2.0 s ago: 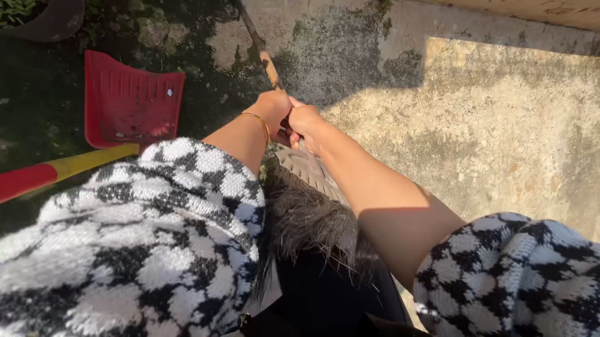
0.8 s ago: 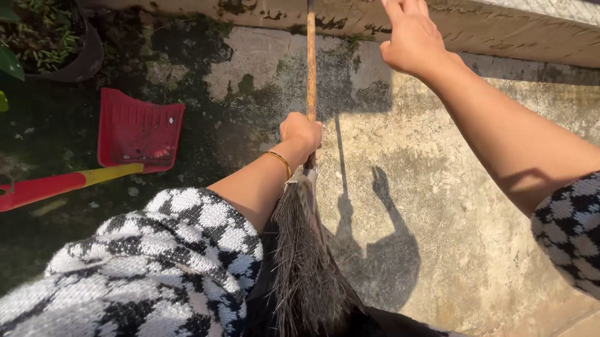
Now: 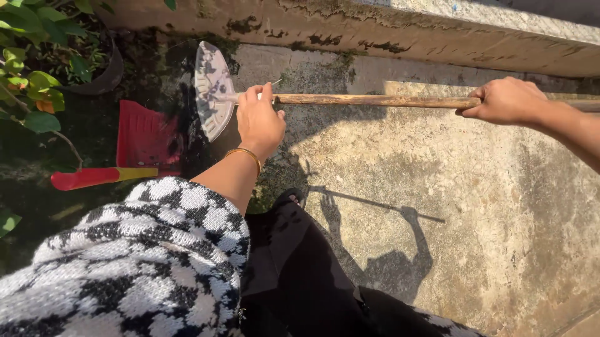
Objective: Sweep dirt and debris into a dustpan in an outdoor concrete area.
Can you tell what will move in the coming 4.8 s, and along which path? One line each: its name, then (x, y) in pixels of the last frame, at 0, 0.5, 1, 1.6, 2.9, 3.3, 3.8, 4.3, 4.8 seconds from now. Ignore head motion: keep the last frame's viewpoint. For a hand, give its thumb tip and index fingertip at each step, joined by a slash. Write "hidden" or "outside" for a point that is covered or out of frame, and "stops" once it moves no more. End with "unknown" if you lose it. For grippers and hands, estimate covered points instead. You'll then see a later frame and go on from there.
wooden-handled broom: (333, 99) (277, 114) (238, 64) (231, 15) (248, 115) (231, 102) (217, 96) (241, 79) (237, 160)
red long-handled dustpan: (150, 142) (150, 142) (155, 143) (175, 120) (170, 126) (172, 127) (176, 130) (165, 137) (159, 155)
left hand: (279, 114)/(270, 89) (78, 227)/(106, 220) (91, 161)/(122, 173) (156, 142)/(160, 144) (126, 123)/(121, 129) (132, 124)/(126, 125) (136, 121)/(135, 121) (119, 153)/(122, 160) (118, 167)/(113, 172)
right hand: (456, 117)/(471, 111) (329, 167)/(333, 175) (306, 94)/(300, 82) (263, 24)/(261, 21) (287, 148)/(285, 153) (260, 126)/(263, 132) (241, 119)/(244, 125) (284, 108)/(284, 116) (293, 179)/(286, 180)

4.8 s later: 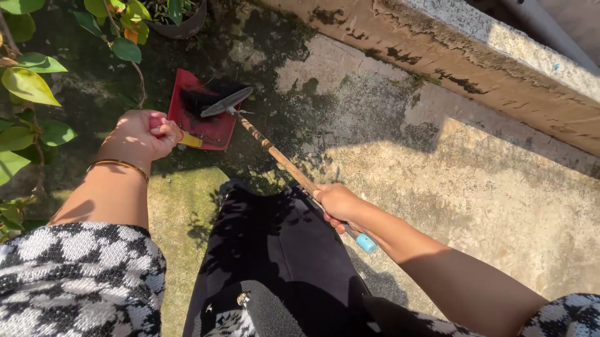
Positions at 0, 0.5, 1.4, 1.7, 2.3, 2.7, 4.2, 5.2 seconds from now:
wooden-handled broom: (272, 150) (305, 67) (349, 126) (434, 135) (322, 201) (319, 154) (282, 182) (257, 131)
red long-handled dustpan: (202, 114) (197, 124) (191, 141) (202, 160) (199, 195) (183, 207) (155, 215) (125, 230)
left hand: (162, 115)/(156, 118) (136, 144)/(145, 151) (146, 178)/(142, 182) (143, 194)/(135, 198) (146, 204)/(137, 209) (132, 209)/(123, 217) (102, 225)/(84, 235) (60, 259)/(61, 264)
right hand: (318, 189)/(311, 187) (318, 91)/(319, 99) (376, 206)/(376, 205) (431, 172)/(431, 174) (341, 258)/(336, 252) (323, 186)/(321, 186) (293, 213)/(292, 217) (263, 146)/(262, 150)

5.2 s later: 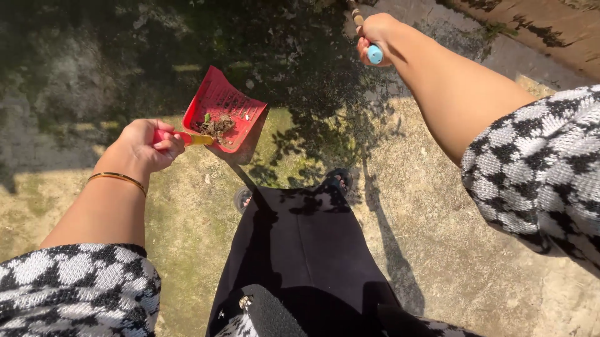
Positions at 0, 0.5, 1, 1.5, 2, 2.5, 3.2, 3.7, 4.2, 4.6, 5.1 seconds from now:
wooden-handled broom: (357, 17) (322, 89) (287, 98) (371, 66) (260, 179) (277, 76) (336, 119) (246, 270) (412, 219) (251, 295) (194, 279)
red long-handled dustpan: (223, 112) (220, 114) (214, 112) (193, 132) (181, 137) (161, 148) (176, 167) (182, 195) (175, 207) (162, 233) (142, 244)
left hand: (169, 128)/(169, 133) (175, 125)/(176, 128) (183, 124)/(175, 126) (137, 149)/(135, 152) (156, 152)/(148, 152) (120, 179)/(129, 181) (116, 205)/(125, 209) (131, 199)/(126, 203) (100, 238)/(114, 240) (117, 251)/(122, 254) (101, 257)/(100, 261)
right hand: (359, 37)/(359, 40) (361, 137)/(355, 125) (328, 151)/(331, 139) (389, 107)/(389, 108) (304, 234)/(308, 212) (293, 110)/(299, 119) (364, 165)/(363, 159) (289, 330)/(294, 297) (418, 247)/(419, 253) outside/(247, 336) outside/(237, 326)

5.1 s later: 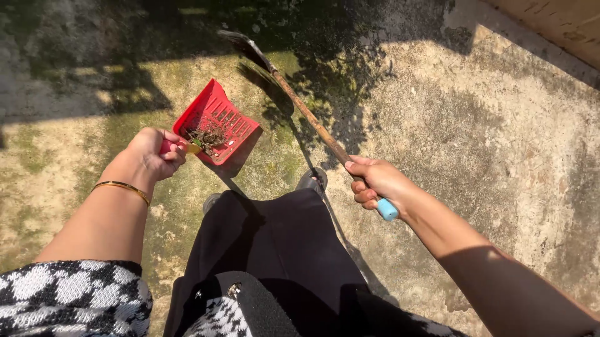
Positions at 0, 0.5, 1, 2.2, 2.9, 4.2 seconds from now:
wooden-handled broom: (302, 108) (274, 126) (282, 52) (219, 80) (277, 120) (243, 128)
red long-handled dustpan: (215, 124) (177, 130) (158, 125) (128, 123) (136, 150) (152, 91)
left hand: (175, 138)/(175, 140) (143, 149)/(142, 149) (102, 154)/(101, 158) (91, 137)/(81, 137) (83, 198)/(86, 199) (106, 63)/(97, 64)
right hand: (348, 165)/(339, 156) (292, 172)/(294, 163) (314, 93)/(311, 91) (250, 124)/(255, 119) (295, 161)/(295, 160) (301, 176)/(304, 166)

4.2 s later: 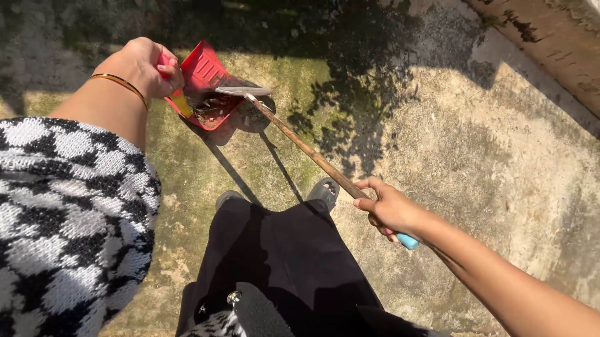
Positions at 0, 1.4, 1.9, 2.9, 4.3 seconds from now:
wooden-handled broom: (300, 143) outside outside outside outside
red long-handled dustpan: (206, 89) outside outside outside outside
left hand: (168, 55)/(161, 55) outside outside outside outside
right hand: (354, 200)/(353, 189) (333, 8)/(337, 5) outside outside outside

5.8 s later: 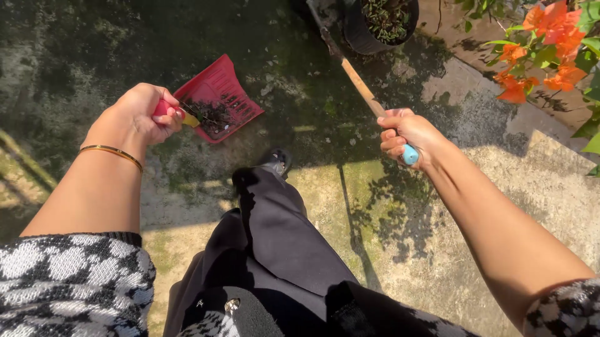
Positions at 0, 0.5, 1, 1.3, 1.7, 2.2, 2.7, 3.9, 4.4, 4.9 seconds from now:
wooden-handled broom: (352, 75) (300, 35) (271, 10) outside outside outside outside (313, 158) (376, 312) outside
red long-handled dustpan: (217, 101) (203, 5) outside outside outside outside outside (250, 29) (442, 194) (570, 245)
left hand: (174, 103)/(169, 105) (162, 15)/(159, 15) outside outside outside outside outside (198, 44)/(199, 41) (398, 173)/(397, 172) (538, 222)/(540, 223)
right hand: (381, 120)/(384, 117) (330, 82)/(331, 78) (275, 47)/(282, 48) outside outside outside outside (340, 179)/(332, 194) outside outside

